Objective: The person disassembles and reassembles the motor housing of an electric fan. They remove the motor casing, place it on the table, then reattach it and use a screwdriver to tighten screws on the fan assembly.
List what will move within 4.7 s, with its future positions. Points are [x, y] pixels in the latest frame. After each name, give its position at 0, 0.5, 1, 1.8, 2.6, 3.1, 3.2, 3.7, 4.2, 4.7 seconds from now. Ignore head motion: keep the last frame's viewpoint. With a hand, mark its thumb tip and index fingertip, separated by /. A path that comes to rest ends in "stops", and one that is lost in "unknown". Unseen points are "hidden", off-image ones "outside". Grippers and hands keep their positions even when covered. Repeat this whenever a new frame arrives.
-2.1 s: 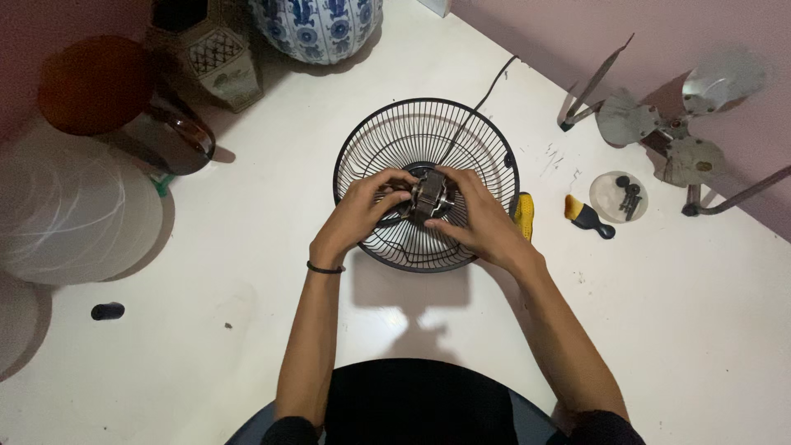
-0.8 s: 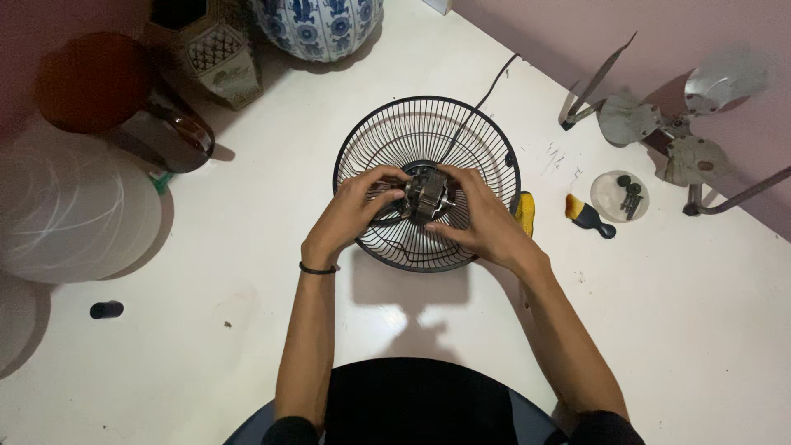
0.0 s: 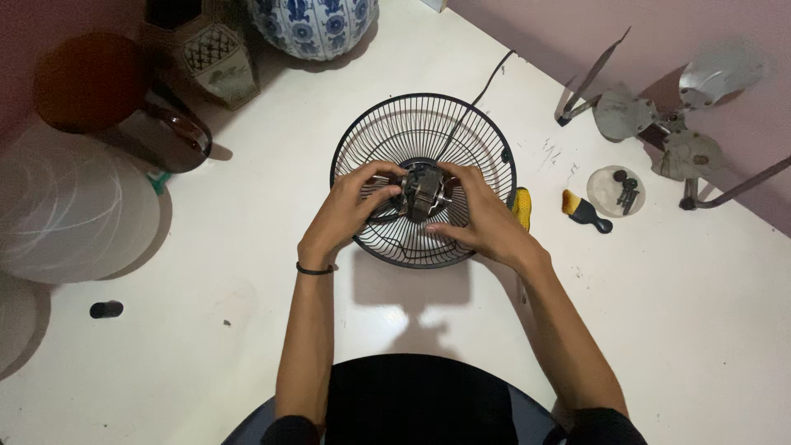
small metal bearing bracket: [400, 187] [401, 185] [473, 189] [597, 199] [592, 149] [594, 149] [595, 148] [598, 147] [595, 141] [598, 138]
left hand: [401, 192]/[405, 176] [409, 186]/[411, 166] [474, 201]/[470, 176] [609, 197]/[616, 183] [594, 152]/[601, 135] [592, 160]/[602, 135] [592, 160]/[604, 133] [596, 163]/[604, 129] [591, 173]/[599, 139] [586, 174]/[594, 136]
right hand: [425, 237]/[442, 165] [441, 222]/[462, 161] [479, 223]/[484, 188] [609, 214]/[615, 196] [610, 149]/[623, 143] [616, 147]/[624, 143] [616, 147]/[624, 142] [632, 145]/[638, 144] [612, 147]/[616, 133] [619, 139]/[623, 128]

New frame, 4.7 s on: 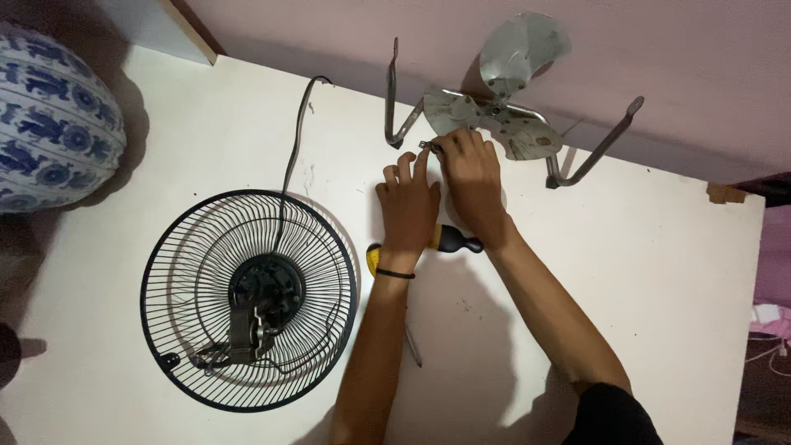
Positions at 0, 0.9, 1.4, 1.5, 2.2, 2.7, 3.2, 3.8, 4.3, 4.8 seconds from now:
dark metal fan motor: [242, 334] [242, 334] [242, 334] [242, 334] [242, 334] [242, 334] [242, 334] [242, 334] [260, 329] [248, 313]
small metal bearing bracket: [258, 333] [258, 333] [258, 333] [258, 333] [258, 333] [258, 333] [258, 333] [258, 333] [285, 319] [265, 318]
black brush with yellow bristles: [451, 240] [451, 240] [438, 243] [443, 243] [442, 249] [479, 291] [476, 291] [449, 301] stops
yellow-handled screwdriver: [374, 262] [374, 262] [374, 262] [374, 262] [392, 265] [440, 277] [454, 274] [436, 289] [418, 305] [418, 305]
left hand: [436, 187]/[424, 149] [510, 296]/[511, 270] [414, 285]/[419, 254] [403, 289]/[408, 254] [411, 295]/[414, 259] [443, 294]/[448, 259] [458, 292]/[457, 258] [420, 322]/[411, 282] [220, 385]/[228, 355] [228, 394]/[189, 323]
right hand: [439, 154]/[437, 143] [536, 81]/[522, 75] [437, 256]/[434, 238] [452, 263]/[452, 240] [467, 279]/[479, 258] [497, 281]/[488, 264] [486, 279]/[483, 260] [418, 283]/[414, 268] [260, 366]/[247, 312] [243, 384]/[230, 305]

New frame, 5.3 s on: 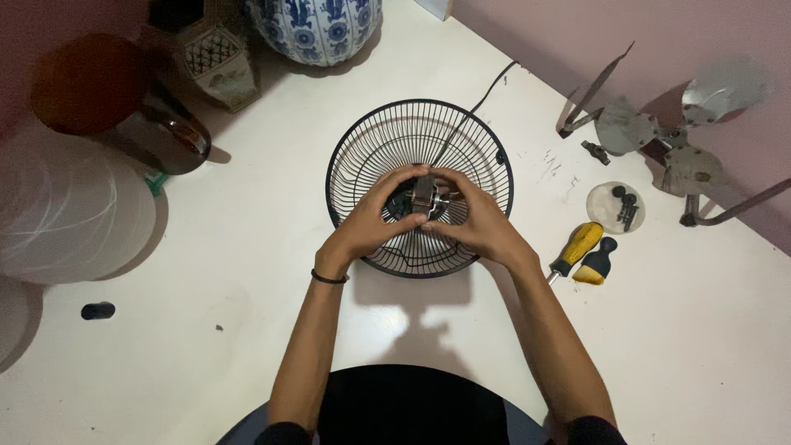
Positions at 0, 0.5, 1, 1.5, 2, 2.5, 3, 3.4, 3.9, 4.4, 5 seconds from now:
right hand: [422, 234]/[433, 175] [429, 231]/[438, 179] stops

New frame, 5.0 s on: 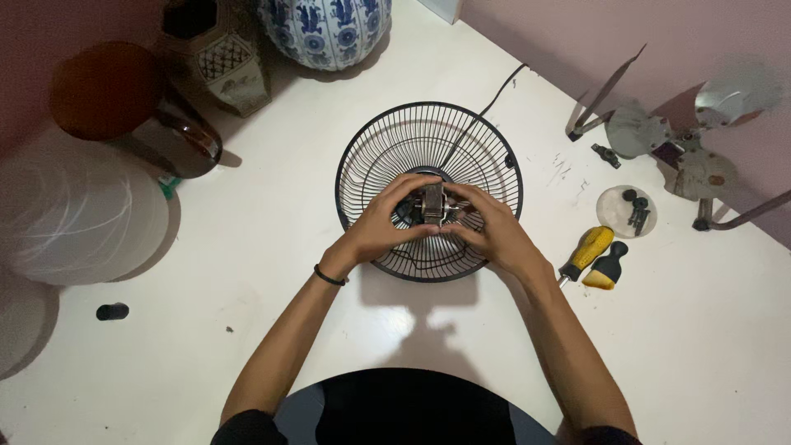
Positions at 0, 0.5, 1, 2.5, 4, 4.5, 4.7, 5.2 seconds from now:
right hand: [441, 235]/[444, 187] [443, 235]/[445, 186] [448, 226]/[449, 197] [446, 229]/[448, 195] [451, 226]/[450, 193] stops

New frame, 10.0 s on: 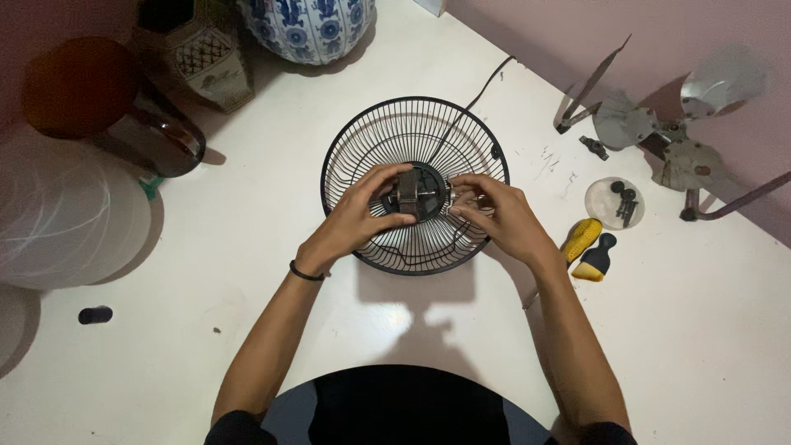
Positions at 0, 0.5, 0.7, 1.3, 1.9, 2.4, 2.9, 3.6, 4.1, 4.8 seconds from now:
small metal bearing bracket: [449, 195] [449, 194] [448, 195] [447, 195] [447, 195] [448, 194] [449, 201] [484, 224] [537, 242] [601, 212]
left hand: [415, 227]/[412, 170] [413, 225]/[411, 168] [417, 225]/[411, 165] [417, 231]/[419, 169] [417, 233]/[414, 164] [418, 234]/[414, 163] [420, 222]/[427, 182] [466, 247]/[482, 228] [528, 253]/[544, 231] [579, 210]/[586, 193]
right hand: [451, 212]/[452, 184] [455, 211]/[454, 182] [453, 211]/[452, 183] [450, 212]/[451, 183] [450, 214]/[451, 186] [452, 214]/[453, 184] [451, 219]/[450, 189] [482, 236]/[477, 208] [532, 255]/[541, 230] [598, 230]/[616, 212]

